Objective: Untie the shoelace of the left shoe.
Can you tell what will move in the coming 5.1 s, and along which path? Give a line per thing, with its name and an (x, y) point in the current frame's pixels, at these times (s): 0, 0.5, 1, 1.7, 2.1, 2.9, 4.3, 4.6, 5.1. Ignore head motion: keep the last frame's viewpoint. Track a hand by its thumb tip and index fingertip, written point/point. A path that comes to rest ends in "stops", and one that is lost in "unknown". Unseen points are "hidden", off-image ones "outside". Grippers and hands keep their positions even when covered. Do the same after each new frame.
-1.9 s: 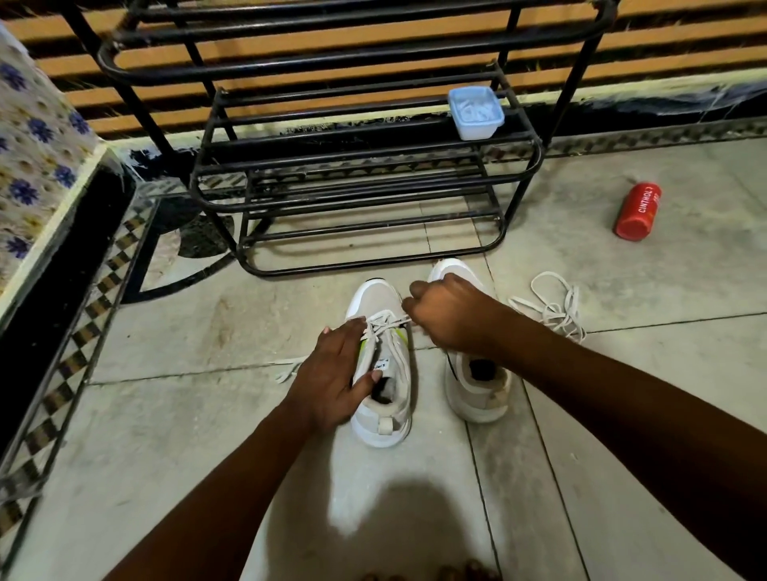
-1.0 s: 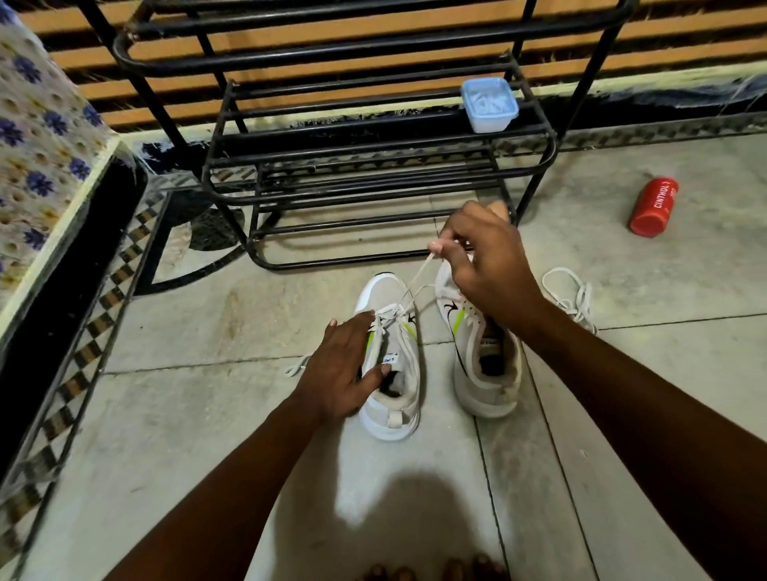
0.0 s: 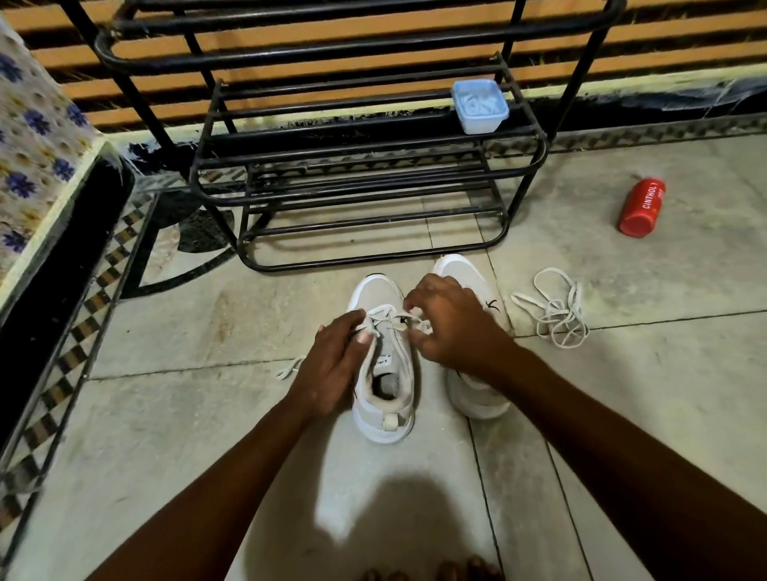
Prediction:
white shoelace: (389, 317) (392, 322) (376, 317) (366, 321) (389, 322) (367, 317) (344, 327) (373, 321) (335, 316)
left hand: (366, 332)/(370, 315) (381, 317)/(378, 317) (343, 307)/(346, 306) (326, 314)/(324, 312) (385, 330)/(380, 327) (332, 324)/(331, 305) (324, 290)/(333, 289) (377, 324)/(370, 318) (297, 269)/(289, 260)
right hand: (407, 331)/(411, 314) (399, 357)/(400, 339) (408, 361)/(404, 335) (402, 372)/(402, 343) (398, 348)/(403, 336) (408, 354)/(407, 339) (407, 347)/(409, 337) (413, 353)/(412, 339) (411, 354)/(413, 340)

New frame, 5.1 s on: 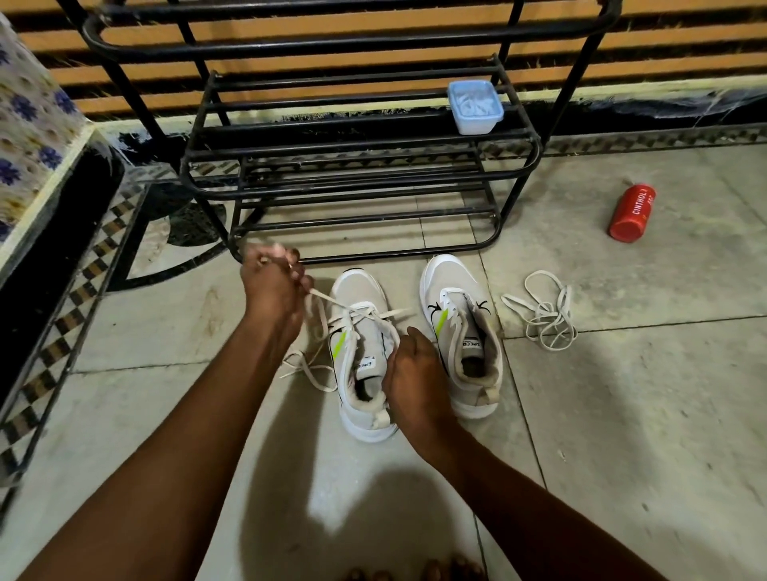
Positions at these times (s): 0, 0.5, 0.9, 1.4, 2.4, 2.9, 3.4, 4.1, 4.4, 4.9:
white shoelace: (326, 314) (342, 309) (354, 313) (313, 317) (369, 307) (374, 304) (367, 308) (367, 310) (364, 314) (375, 308)
left hand: (288, 265)/(280, 256) (332, 265)/(332, 274) (326, 287)/(333, 304) (317, 319)/(285, 312) (367, 352)/(352, 305) (372, 352)/(351, 311) stops
right hand: (401, 353)/(403, 340) (401, 348)/(396, 343) (403, 357)/(391, 355) (390, 346)/(389, 319) (400, 291)/(395, 288) (384, 278)/(389, 286) (379, 306)/(382, 308) (399, 313)/(382, 302) (395, 305)/(386, 307) (405, 267)/(400, 264)

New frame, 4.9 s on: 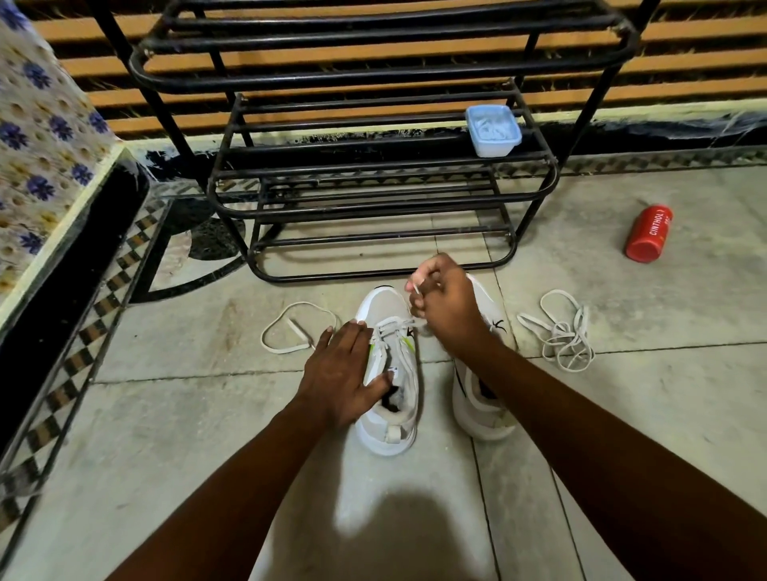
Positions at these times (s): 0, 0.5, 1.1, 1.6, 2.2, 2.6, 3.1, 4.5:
white shoelace: (393, 326) (393, 323) (395, 324) (395, 317) (386, 328) (401, 319) (416, 337) (346, 286)
left hand: (388, 370)/(364, 332) (389, 370)/(365, 331) (389, 370)/(366, 326) (388, 370)/(365, 325) (389, 370)/(366, 327) (388, 369)/(365, 325) (386, 366)/(369, 327) (308, 252)/(316, 254)
right hand: (424, 286)/(418, 283) (425, 303)/(415, 295) (430, 299)/(417, 297) (423, 263)/(416, 262) (422, 334)/(404, 322) (435, 285)/(430, 291) (443, 271)/(447, 282) (411, 384)/(398, 360)

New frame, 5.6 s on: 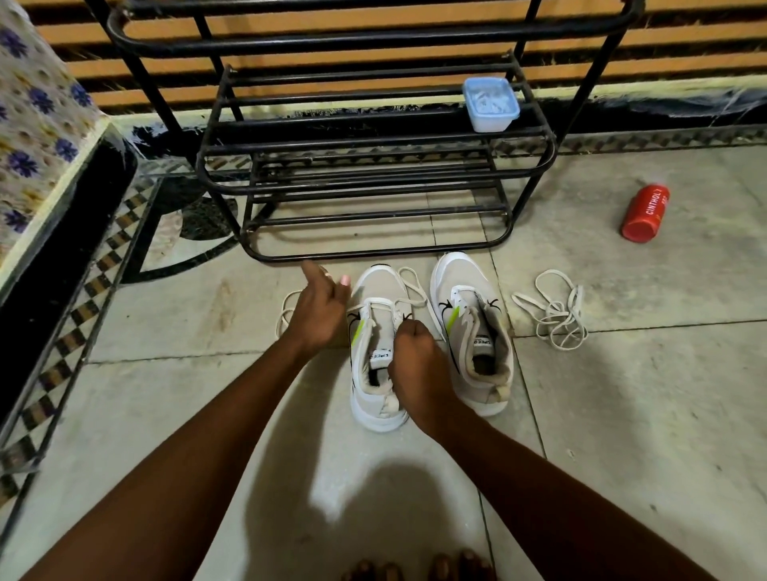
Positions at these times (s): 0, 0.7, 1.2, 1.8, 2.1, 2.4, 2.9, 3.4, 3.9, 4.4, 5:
white shoelace: (360, 304) (373, 301) (368, 301) (350, 296) (361, 292) (338, 276) (347, 300) (334, 279) (352, 305) (345, 307) (328, 297)
left hand: (351, 274)/(329, 281) (357, 301)/(336, 276) (348, 301)/(349, 302) (324, 255)/(332, 265) (334, 287)/(345, 281) (297, 265)/(319, 260) (350, 271)/(319, 276) (339, 275)/(317, 258) (361, 307)/(351, 300) (345, 297)/(344, 301) (338, 304)/(331, 294)
right hand: (412, 366)/(406, 349) (394, 341)/(383, 320) (378, 340)/(384, 324) (382, 339)/(382, 333) (384, 341)/(380, 333) (387, 342)/(383, 333) (383, 340)/(383, 330) (385, 341)/(383, 332) (383, 342)/(381, 332) (381, 342)/(383, 333) (403, 340)/(388, 315)

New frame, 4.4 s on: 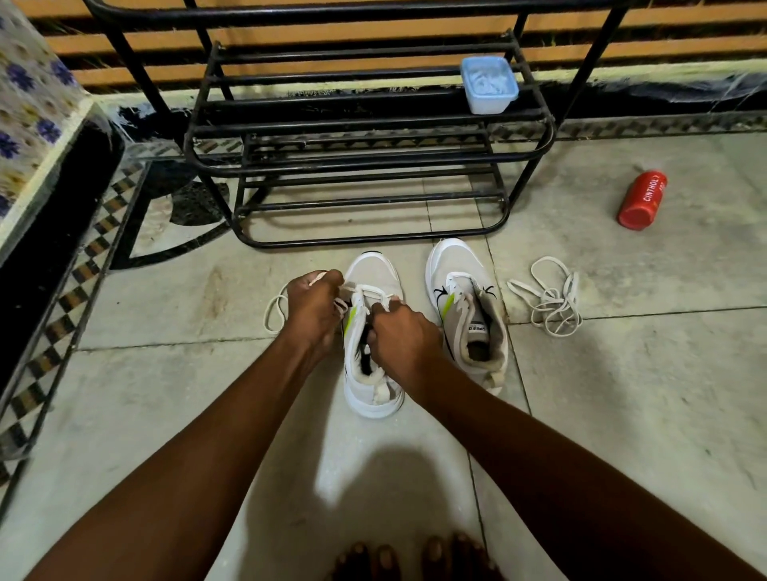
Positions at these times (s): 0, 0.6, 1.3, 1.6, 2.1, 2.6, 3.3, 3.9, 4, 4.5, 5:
white sneaker with green accents: (370, 335) (372, 336) (368, 339) (367, 340) (384, 328) (383, 330) (391, 318) stops
white shoelace: (339, 294) (322, 284) (314, 308) (316, 308) (330, 290) (302, 304) (414, 252) (511, 216) (503, 214) (593, 240) (608, 276)
left hand: (339, 283)/(338, 287) (332, 291)/(326, 280) (302, 309)/(310, 298) (327, 297)/(334, 306) (347, 294)/(360, 297) (310, 324)/(285, 299) (423, 257)/(432, 251) (492, 195)/(506, 195) (470, 196)/(478, 191) (542, 242)/(550, 243) (596, 250)/(598, 262)
right hand: (376, 328)/(377, 320) (398, 327)/(383, 302) (395, 328)/(380, 297) (391, 328)/(378, 299) (410, 323)/(401, 293) (394, 313)/(391, 299) (411, 315)/(419, 256) (471, 298)/(469, 312) (493, 278)/(490, 293) (608, 229)/(603, 237) (612, 275)/(610, 289)

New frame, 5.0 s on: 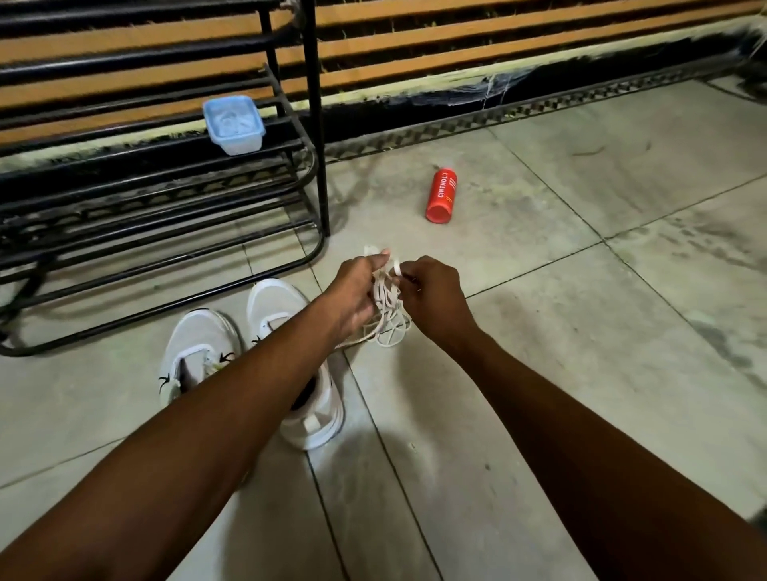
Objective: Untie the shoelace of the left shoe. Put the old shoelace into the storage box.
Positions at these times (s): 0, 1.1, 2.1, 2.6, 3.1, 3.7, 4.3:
white shoelace: (385, 287) (382, 312) (345, 281) stops
small plastic box with blue lid: (234, 125) (234, 125) (232, 121) (244, 138) (143, 234) (127, 309) (187, 356)
left hand: (388, 259)/(394, 270) (371, 324)/(364, 311) (205, 150)/(199, 117) (208, 134)/(217, 136) (66, 239)/(85, 221) outside/(109, 278) (132, 335)/(164, 338)
right hand: (402, 281)/(406, 294) (408, 338)/(403, 329) (263, 148)/(258, 124) (259, 113)/(253, 120) (141, 233)/(157, 222) (96, 319)/(109, 294) (155, 371)/(136, 316)

